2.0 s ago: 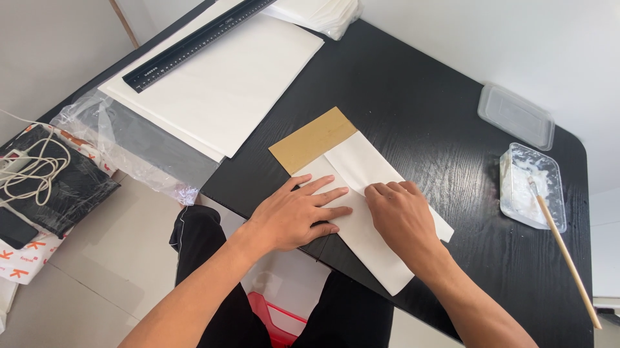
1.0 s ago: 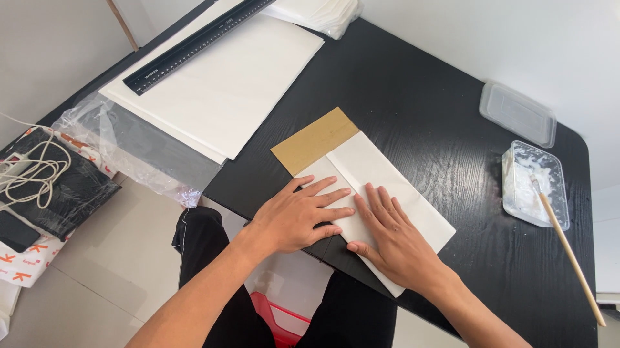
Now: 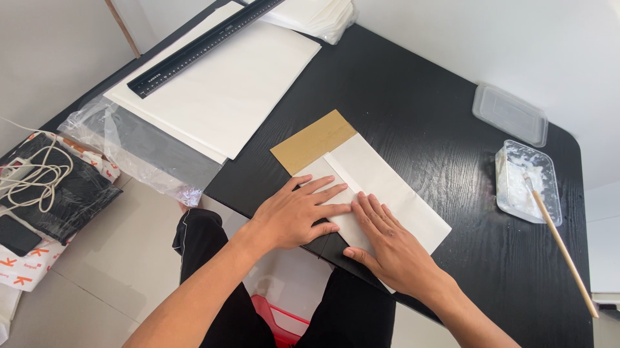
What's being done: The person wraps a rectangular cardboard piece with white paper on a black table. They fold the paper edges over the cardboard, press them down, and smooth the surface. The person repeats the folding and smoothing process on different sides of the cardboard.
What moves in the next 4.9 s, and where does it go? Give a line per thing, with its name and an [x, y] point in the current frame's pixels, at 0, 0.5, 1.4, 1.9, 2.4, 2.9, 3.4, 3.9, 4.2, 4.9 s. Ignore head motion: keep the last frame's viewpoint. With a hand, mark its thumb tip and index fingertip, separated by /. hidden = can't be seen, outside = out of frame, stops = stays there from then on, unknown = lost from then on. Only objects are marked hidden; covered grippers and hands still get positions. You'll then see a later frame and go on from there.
brown cardboard piece: [314, 142] [314, 142] [348, 164] [353, 163] [351, 174] [358, 167] [351, 178] [359, 176] [359, 163] [374, 151]
white wrapping paper sheet: [370, 206] [370, 206] [377, 227] [377, 227] [378, 238] [363, 211] [363, 257] [361, 254] [354, 236] [361, 219]
left hand: [339, 228]/[353, 205] [340, 228]/[353, 206] [333, 196]/[330, 163] [289, 157]/[291, 144] [309, 194]/[307, 166] [416, 275]/[370, 254] [434, 345]/[443, 332] [365, 247]/[347, 204] [334, 202]/[316, 171] [321, 159]/[325, 150]
right hand: [345, 252]/[353, 201] [343, 256]/[351, 202] [392, 203]/[391, 174] [392, 200]/[398, 171] [389, 203]/[399, 174] [395, 205]/[401, 171] [382, 208]/[397, 172] [402, 203]/[400, 187] [387, 209]/[394, 182] [397, 193]/[412, 169]

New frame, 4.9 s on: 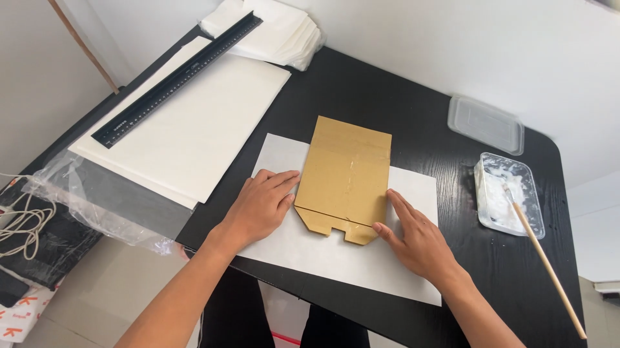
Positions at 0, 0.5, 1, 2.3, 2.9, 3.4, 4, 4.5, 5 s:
right hand: [372, 220]/[388, 192] [378, 225]/[389, 203] [384, 210]/[383, 190] [386, 206]/[378, 185] [385, 207]/[379, 186] [387, 207]/[380, 187] [389, 208]/[381, 188] stops

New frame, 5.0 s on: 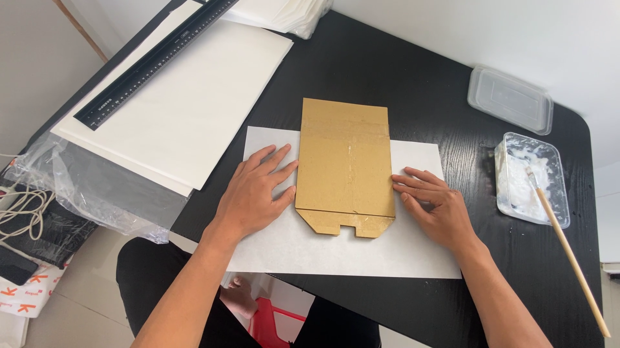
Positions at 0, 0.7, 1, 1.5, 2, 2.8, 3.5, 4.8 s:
left hand: [295, 188]/[296, 165] [296, 188]/[297, 170] [297, 188]/[296, 172] [297, 188]/[296, 172] [299, 189]/[295, 173] [299, 189]/[295, 170] [293, 192]/[293, 169] [262, 191]/[230, 149]
right hand: [401, 192]/[392, 185] [401, 190]/[392, 183] [401, 190]/[392, 182] [401, 191]/[392, 183] [400, 189]/[392, 180] [401, 190]/[391, 181] [351, 203]/[347, 177] [348, 202]/[345, 178]

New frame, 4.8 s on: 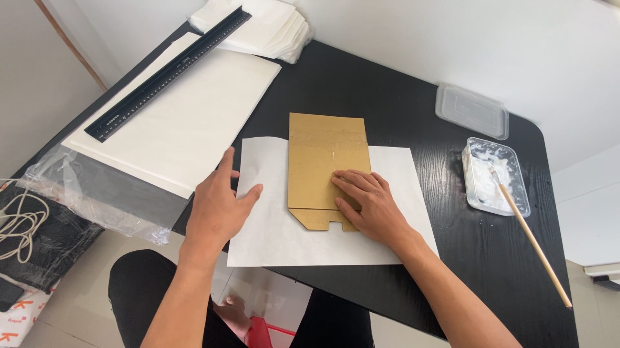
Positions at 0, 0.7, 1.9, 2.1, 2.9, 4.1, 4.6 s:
left hand: [257, 189]/[228, 154] [239, 188]/[225, 178] [241, 183]/[239, 190] [247, 178]/[243, 186] [238, 181]/[238, 189] [237, 181]/[238, 189] [262, 165]/[259, 175]

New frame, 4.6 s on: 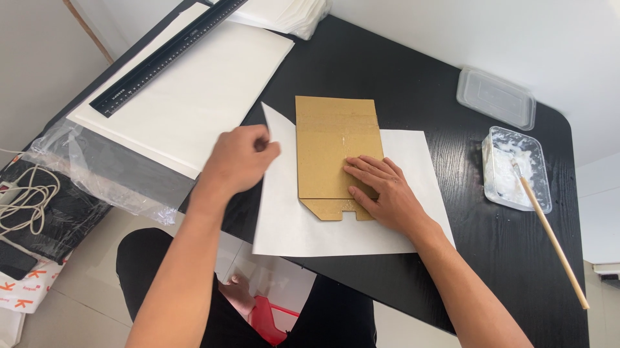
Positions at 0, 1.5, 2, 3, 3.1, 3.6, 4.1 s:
brown cardboard piece: [339, 157] [339, 157] [347, 141] [328, 151] stops
white wrapping paper sheet: [343, 230] [358, 229] [347, 197] [356, 213] [359, 212] stops
left hand: [272, 146]/[268, 157] [298, 178]/[298, 157] [318, 186]/[320, 166] [330, 224]/[334, 193] [331, 224]/[334, 193] [333, 225]/[334, 193] [335, 226]/[335, 193]
right hand: [348, 189]/[344, 168] [348, 190]/[345, 162] [348, 188]/[343, 163] [372, 164]/[361, 146] [392, 153]/[401, 127] [386, 157]/[410, 135] [383, 153]/[411, 137]

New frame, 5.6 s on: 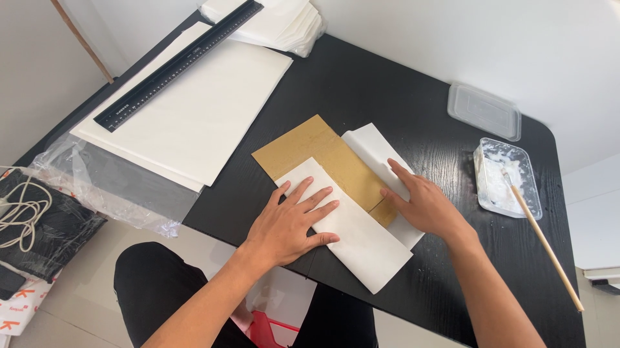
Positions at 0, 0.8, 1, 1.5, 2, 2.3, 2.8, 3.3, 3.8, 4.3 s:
white wrapping paper sheet: [363, 222] [364, 223] [365, 223] [366, 223] [367, 223] [365, 221] [353, 218] [347, 211] stops
right hand: [385, 191]/[390, 164] [434, 215]/[423, 168] [451, 238]/[426, 177] [463, 194]/[464, 156] [420, 162]/[427, 156] [410, 148]/[412, 146] [368, 187]/[368, 186] [346, 200]/[349, 203] [343, 200]/[345, 203] [342, 209]/[346, 208]

